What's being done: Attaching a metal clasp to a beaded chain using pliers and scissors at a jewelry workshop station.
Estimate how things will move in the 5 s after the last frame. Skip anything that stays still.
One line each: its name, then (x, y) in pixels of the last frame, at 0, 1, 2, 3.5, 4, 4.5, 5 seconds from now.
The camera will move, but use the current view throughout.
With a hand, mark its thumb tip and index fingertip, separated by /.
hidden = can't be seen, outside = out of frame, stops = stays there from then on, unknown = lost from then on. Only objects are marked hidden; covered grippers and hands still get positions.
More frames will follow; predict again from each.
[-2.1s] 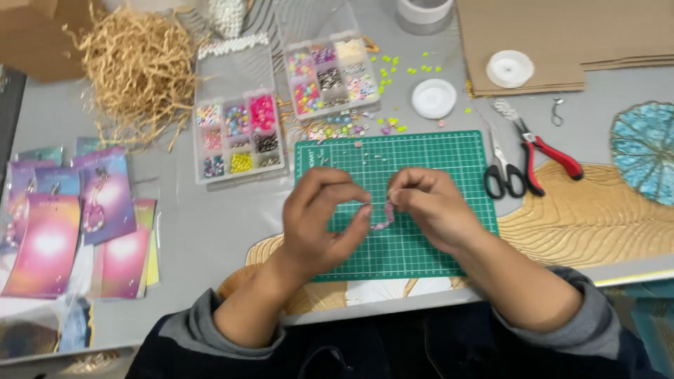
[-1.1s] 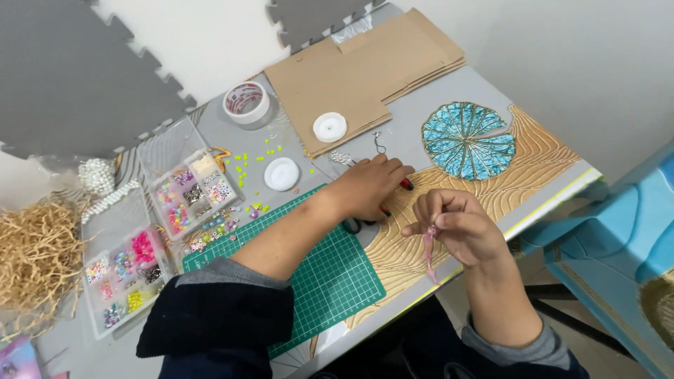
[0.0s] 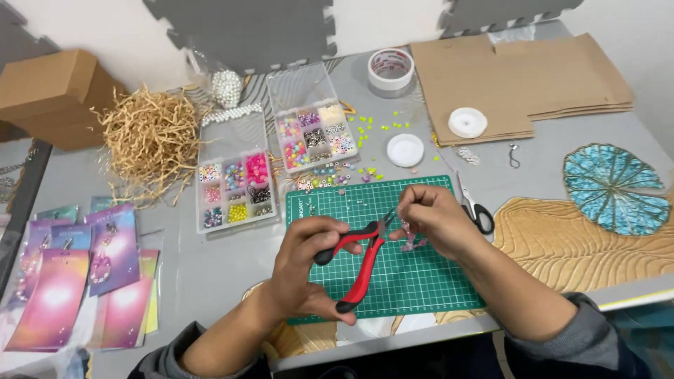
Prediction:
red and black pliers: (361, 253) (359, 249) (355, 248) (354, 215) (357, 217) (362, 228) (358, 230)
pink beaded chain: (410, 239) (405, 244) (401, 246) (408, 231) (412, 226) stops
left hand: (351, 323)/(337, 237) (343, 310)/(342, 223) (345, 304)/(340, 225) (317, 248)/(317, 185) (336, 250)/(321, 197) (339, 269)/(323, 209) (345, 276)/(323, 199)
right hand: (399, 214)/(404, 218) (392, 217)/(401, 220) (388, 225)/(389, 226) (406, 211)/(406, 212) (410, 205)/(413, 206) (419, 207)/(425, 209) (418, 211)/(420, 212)

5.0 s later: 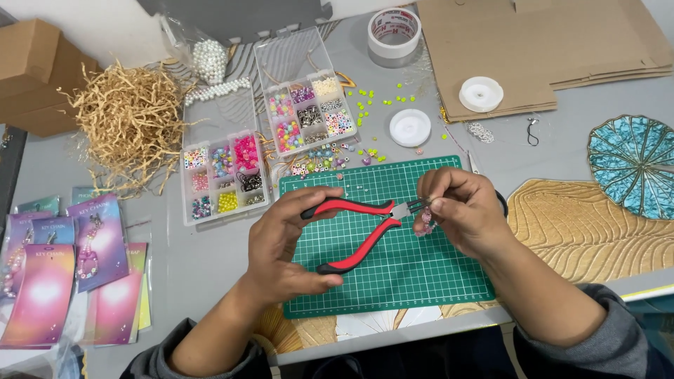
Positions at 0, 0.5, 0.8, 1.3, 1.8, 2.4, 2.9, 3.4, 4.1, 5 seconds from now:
red and black pliers: (361, 225) (363, 238) (365, 246) (365, 247) (353, 238) (355, 243) (353, 240) (362, 249) (354, 233) (347, 210)
pink beaded chain: (424, 221) (422, 224) (421, 228) (418, 229) (417, 229) (417, 231) (416, 231) (413, 233) (409, 232) (408, 232)
left hand: (347, 281)/(322, 195) (355, 293)/(335, 224) (346, 310)/(331, 237) (348, 311)/(332, 243) (333, 301)/(320, 220) (336, 305)/(323, 228) (332, 301)/(320, 224) (356, 300)/(341, 248) (350, 286)/(323, 221) (290, 200)/(314, 191)
right hand: (428, 206)/(430, 205) (422, 208)/(425, 210) (426, 208)/(431, 212) (418, 211)/(425, 214) (415, 215)/(425, 219) (414, 215)/(423, 221) (412, 219)/(421, 221) (411, 213)/(420, 216) (410, 208)/(416, 211) (407, 217)/(410, 218)

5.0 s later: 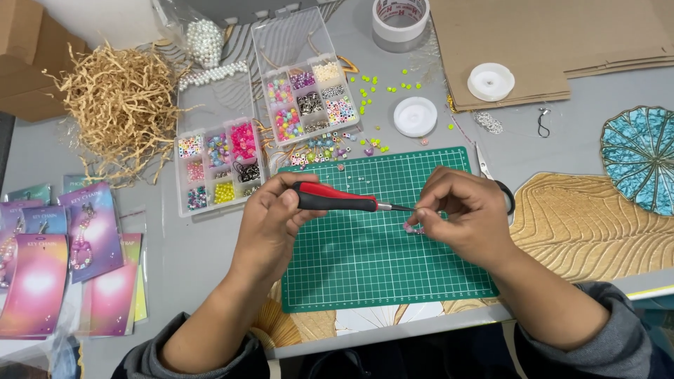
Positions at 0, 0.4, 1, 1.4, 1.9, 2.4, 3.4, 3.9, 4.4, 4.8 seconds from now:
red and black pliers: (350, 201) (345, 209) (349, 247) (305, 261) (266, 250) (242, 256) (235, 247) stops
pink beaded chain: (413, 225) (412, 227) (424, 216) (430, 215) (493, 181) (425, 216) (379, 228) (378, 230) stops
left hand: (290, 190)/(315, 180) (293, 176)/(318, 194) (349, 280)/(342, 223) (299, 306)/(280, 245) (280, 285)/(232, 254) (263, 293)/(220, 250) (360, 216)/(359, 210) (356, 214)/(350, 228) (358, 215)/(349, 237) (356, 219)/(347, 243)
right hand: (412, 209)/(416, 210) (408, 216)/(413, 218) (432, 183)/(436, 185) (443, 172)/(445, 174) (514, 142)/(523, 150) (425, 178)/(430, 183) (371, 214)/(373, 214) (370, 214)/(371, 215) (371, 216)/(372, 216) (369, 216)/(365, 217)

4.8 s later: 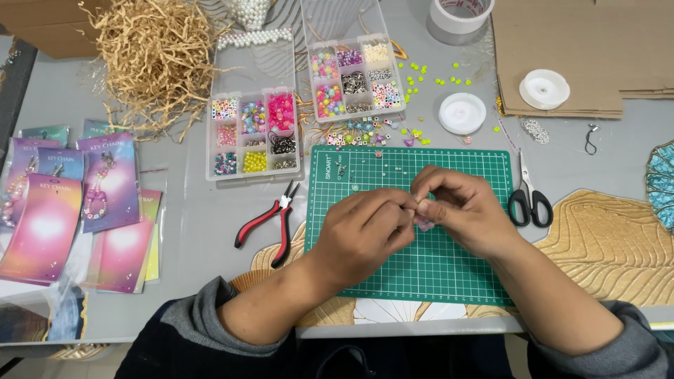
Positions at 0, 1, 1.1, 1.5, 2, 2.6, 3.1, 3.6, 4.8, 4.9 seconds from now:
left hand: (413, 204)/(401, 228) (406, 205)/(398, 219) (402, 204)/(397, 219) (401, 199)/(396, 224) (405, 197)/(397, 214) (408, 196)/(398, 215) (399, 195)/(393, 222) (410, 200)/(399, 223) (404, 195)/(411, 196) (405, 199)/(410, 199)
right hand: (415, 205)/(411, 205) (420, 204)/(421, 196) (420, 204)/(421, 195) (421, 205)/(420, 199) (424, 198)/(422, 189) stops

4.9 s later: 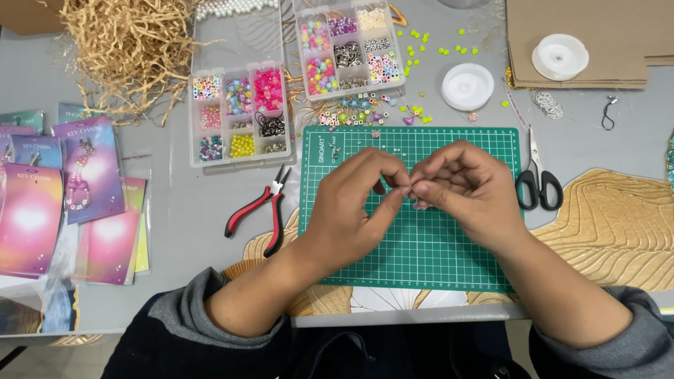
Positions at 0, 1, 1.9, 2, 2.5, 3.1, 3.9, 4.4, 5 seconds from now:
left hand: (403, 185)/(409, 186) (405, 188)/(415, 189) (404, 197)/(407, 204) (400, 197)/(403, 205) (397, 192)/(408, 191) (402, 191)/(407, 196) (398, 193)/(406, 191) stops
right hand: (418, 189)/(422, 174) (420, 196)/(427, 185) (418, 206)/(421, 192) (416, 206)/(419, 191) (414, 198)/(421, 187) (415, 199)/(420, 188) stops

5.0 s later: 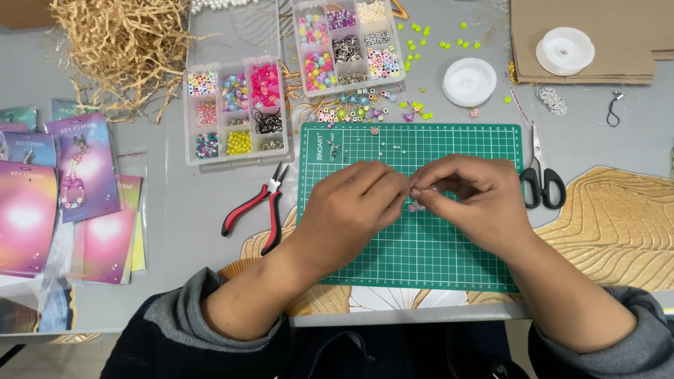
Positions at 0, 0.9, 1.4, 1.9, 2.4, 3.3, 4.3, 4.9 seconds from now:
right hand: (416, 194)/(415, 187) (412, 200)/(405, 191) (411, 198)/(404, 191) (417, 200)/(409, 191) (415, 199)/(410, 193) (418, 198)/(418, 197) (428, 182)/(415, 181) (426, 202)/(412, 180)

